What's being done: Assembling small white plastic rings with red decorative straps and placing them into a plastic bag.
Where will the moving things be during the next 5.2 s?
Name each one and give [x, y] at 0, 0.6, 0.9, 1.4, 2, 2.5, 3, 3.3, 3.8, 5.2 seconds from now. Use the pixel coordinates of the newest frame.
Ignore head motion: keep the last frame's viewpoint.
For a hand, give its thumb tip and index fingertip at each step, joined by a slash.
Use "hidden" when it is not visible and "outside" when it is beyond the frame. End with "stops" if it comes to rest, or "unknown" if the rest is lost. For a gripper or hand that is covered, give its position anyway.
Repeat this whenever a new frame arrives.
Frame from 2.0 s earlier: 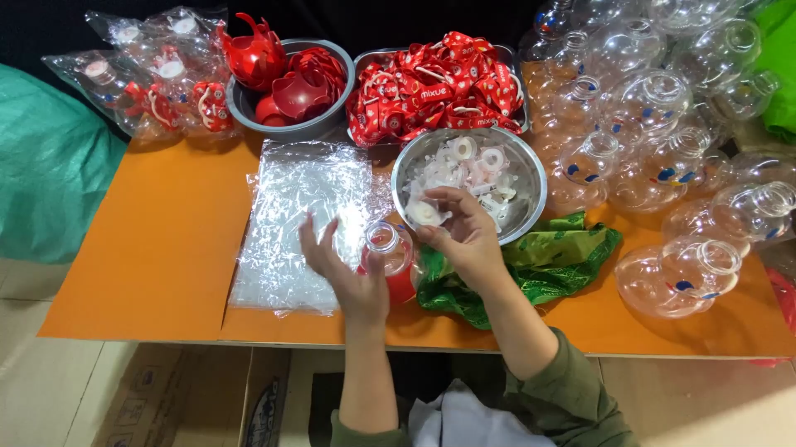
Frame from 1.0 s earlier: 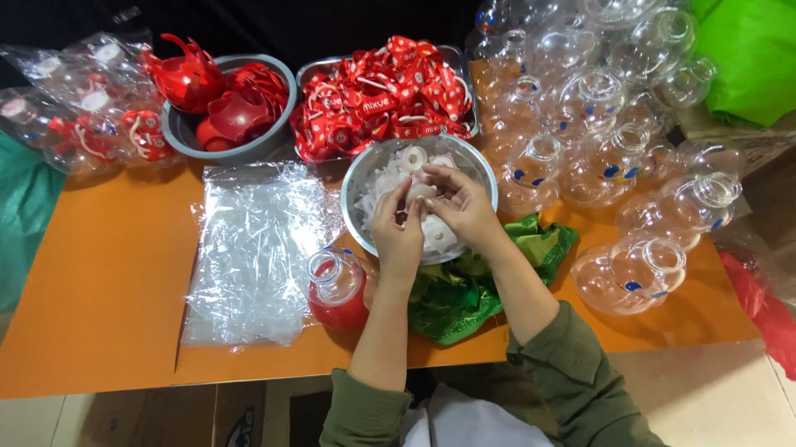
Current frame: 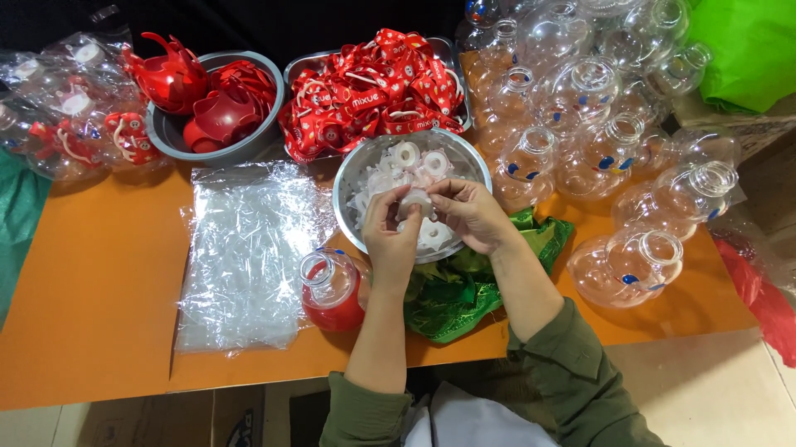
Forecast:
white plastic ring cap: [414, 204] [392, 204] hidden hidden hidden hidden hidden hidden hidden hidden
pinkish translucent ring cap: hidden hidden hidden hidden [426, 188] [427, 208] [420, 203] [400, 187] [388, 187] [408, 196]
shiny green cloth: [479, 281] [479, 281] [479, 281] [479, 281] [479, 281] [479, 281] [474, 286] [473, 288] [473, 288] [423, 289]
left hand: [417, 206]/[407, 185] [389, 213]/[393, 190] [409, 211]/[407, 206] [429, 190]/[420, 165] [437, 196]/[431, 190] [458, 216]/[437, 187] [456, 221]/[428, 179] [412, 196]/[378, 174] [385, 191]/[361, 175] [410, 200]/[399, 178]
right hand: [431, 198]/[426, 191] [436, 209]/[434, 202] [451, 201]/[442, 197] [451, 189]/[447, 183] [465, 179]/[459, 170] [483, 243]/[501, 227] [496, 238]/[492, 240] [499, 245]/[483, 231] [445, 213]/[435, 204] [430, 246]/[450, 224]

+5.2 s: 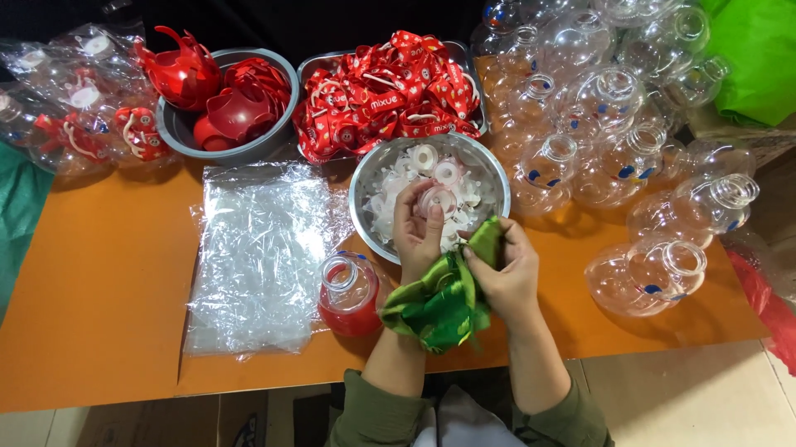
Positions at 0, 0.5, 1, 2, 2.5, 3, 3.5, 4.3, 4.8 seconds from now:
pinkish translucent ring cap: [437, 201] [429, 206] [450, 214] [446, 222] [449, 216] [438, 209] [441, 215] [437, 211] [446, 217]
shiny green cloth: [448, 296] [481, 292] [475, 284] [460, 303] [464, 323] [461, 319] [463, 322] [459, 319] [468, 316]
left hand: [439, 205]/[427, 183] [428, 213]/[413, 188] [466, 226]/[432, 203] [432, 230]/[452, 213] [431, 231]/[449, 192] [421, 214]/[440, 186] [420, 223]/[444, 193] [426, 223]/[441, 186] [433, 235]/[423, 186]
right hand: [456, 252]/[477, 230] [509, 226]/[505, 218] [493, 243]/[500, 225] [466, 261]/[449, 232] [456, 252]/[447, 238] [457, 251]/[445, 211] [460, 254]/[443, 223] [456, 253]/[446, 230] [491, 249]/[495, 214]

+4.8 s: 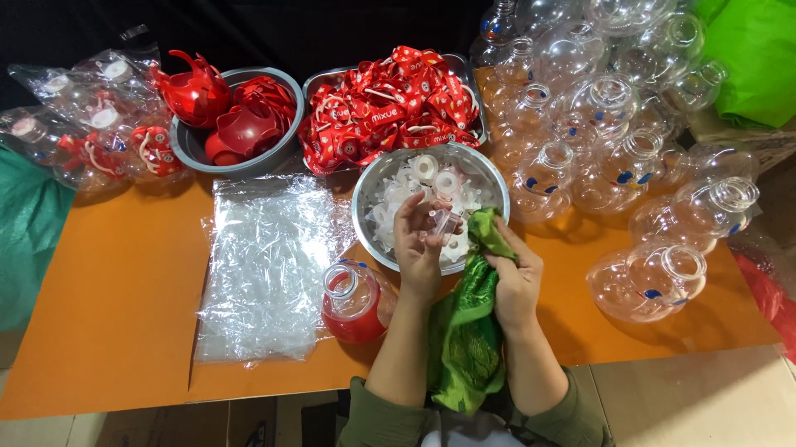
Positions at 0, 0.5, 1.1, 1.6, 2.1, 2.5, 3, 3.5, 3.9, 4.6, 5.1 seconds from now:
pinkish translucent ring cap: [443, 223] [440, 232] [438, 231] [425, 232] [419, 234] [417, 232] [413, 235] [430, 220] [427, 225] [421, 218] [415, 243]
shiny green cloth: [468, 322] [464, 323] [457, 325] stops
left hand: [430, 241]/[421, 194] [417, 250]/[435, 197] [409, 239]/[432, 230] [396, 227]/[421, 219] [425, 248]/[412, 216] [392, 229]/[403, 204] [390, 218]/[409, 215] [399, 220]/[424, 204] [399, 230]/[417, 203] [414, 235]/[419, 200] [408, 248]/[424, 218]
right hand: [489, 254]/[493, 220] [466, 255]/[471, 239] [450, 257]/[440, 244] [452, 253]/[446, 238] [446, 255]/[447, 230] [435, 261]/[436, 238] [434, 261]/[429, 238] [438, 260]/[422, 243] [427, 263]/[442, 234] [432, 256]/[430, 242] [440, 255]/[443, 236]

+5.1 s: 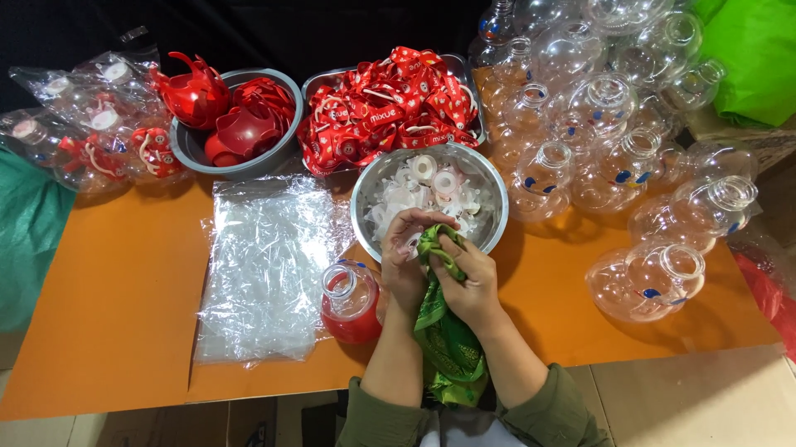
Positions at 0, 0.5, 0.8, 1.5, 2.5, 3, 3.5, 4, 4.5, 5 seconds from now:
pinkish translucent ring cap: [412, 243] [422, 234] [420, 236] [437, 233] [427, 243] [421, 240] [422, 242] stops
shiny green cloth: [449, 327] [451, 329] [451, 329] [472, 313] [468, 324] [462, 321] [464, 321] [464, 324] [463, 325] [465, 318]
left hand: [405, 249]/[421, 218] [389, 216]/[413, 203] [386, 215]/[415, 205] [429, 238]/[418, 200] [391, 234]/[426, 223] [387, 234]/[423, 223] [394, 229]/[434, 226] [398, 226]/[439, 232] [388, 230]/[430, 227] [393, 234]/[434, 228]
right hand: [437, 255]/[440, 236] [422, 262]/[419, 248] [424, 264]/[421, 253] [496, 222]/[491, 213] [449, 263]/[437, 259] [447, 255]/[430, 248] [448, 255]/[429, 245] [449, 271]/[425, 267] [449, 272]/[431, 270] [466, 257]/[483, 243]

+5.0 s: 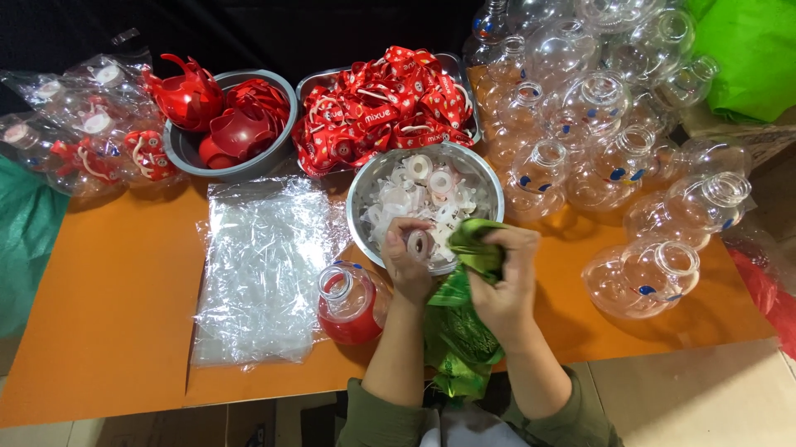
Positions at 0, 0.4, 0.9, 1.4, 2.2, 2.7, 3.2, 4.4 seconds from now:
pinkish translucent ring cap: [420, 245] [409, 244] [406, 244] [404, 243] [401, 244] [398, 241] [401, 240] [389, 212]
shiny green cloth: [463, 317] [470, 332] [468, 304] [464, 309] stops
left hand: [389, 233]/[430, 227] [377, 239]/[410, 225] [374, 240]/[406, 225] [371, 239]/[404, 225] [366, 239]/[405, 225] [361, 236]/[397, 223] [366, 234]/[402, 221] [366, 222]/[368, 192]
right hand: [463, 255]/[480, 240] [445, 322]/[450, 304] [473, 302]/[459, 295] [435, 305]/[430, 287] [436, 223]/[429, 216] [442, 208]/[434, 212] [429, 222]/[433, 221] [432, 201]/[431, 194]

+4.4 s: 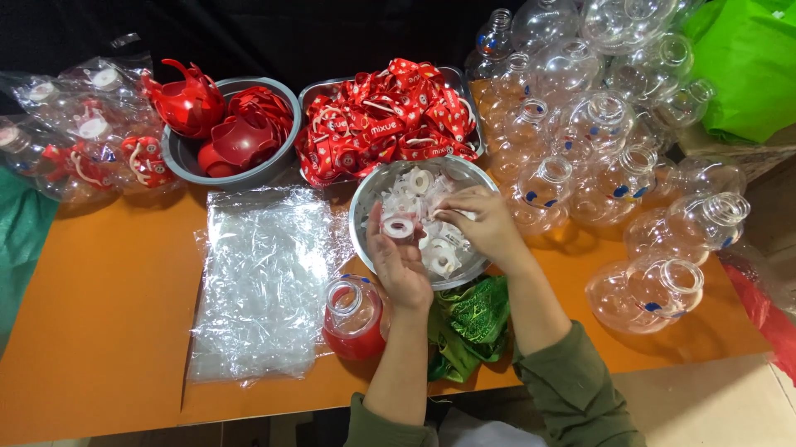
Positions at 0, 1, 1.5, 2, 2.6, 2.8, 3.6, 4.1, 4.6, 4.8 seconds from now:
pinkish translucent ring cap: [398, 227] [386, 229] [421, 230] [425, 225] [418, 226] [414, 230] [430, 230] [426, 228] [424, 231] [418, 226]
small translucent plastic plug strap: [455, 214] [459, 208] [447, 225] [444, 224] [436, 223] [433, 226] [441, 219] [443, 211] [446, 215] [435, 226]
left hand: [376, 237]/[376, 206] [362, 239]/[384, 225] [395, 225]/[417, 234] [429, 234]/[424, 232] [411, 230]/[412, 220] [406, 234]/[410, 223] [429, 230]/[426, 230] [423, 228]/[422, 229] [428, 230]/[422, 228] [417, 226]/[413, 226]
right hand: [439, 216]/[439, 208] [459, 204]/[462, 198] [423, 227]/[425, 223] [428, 219]/[432, 220] [423, 226]/[418, 225] [417, 228]/[434, 198] [437, 222]/[446, 208] [429, 226]/[446, 190] [425, 230]/[451, 198] [425, 225]/[441, 199]

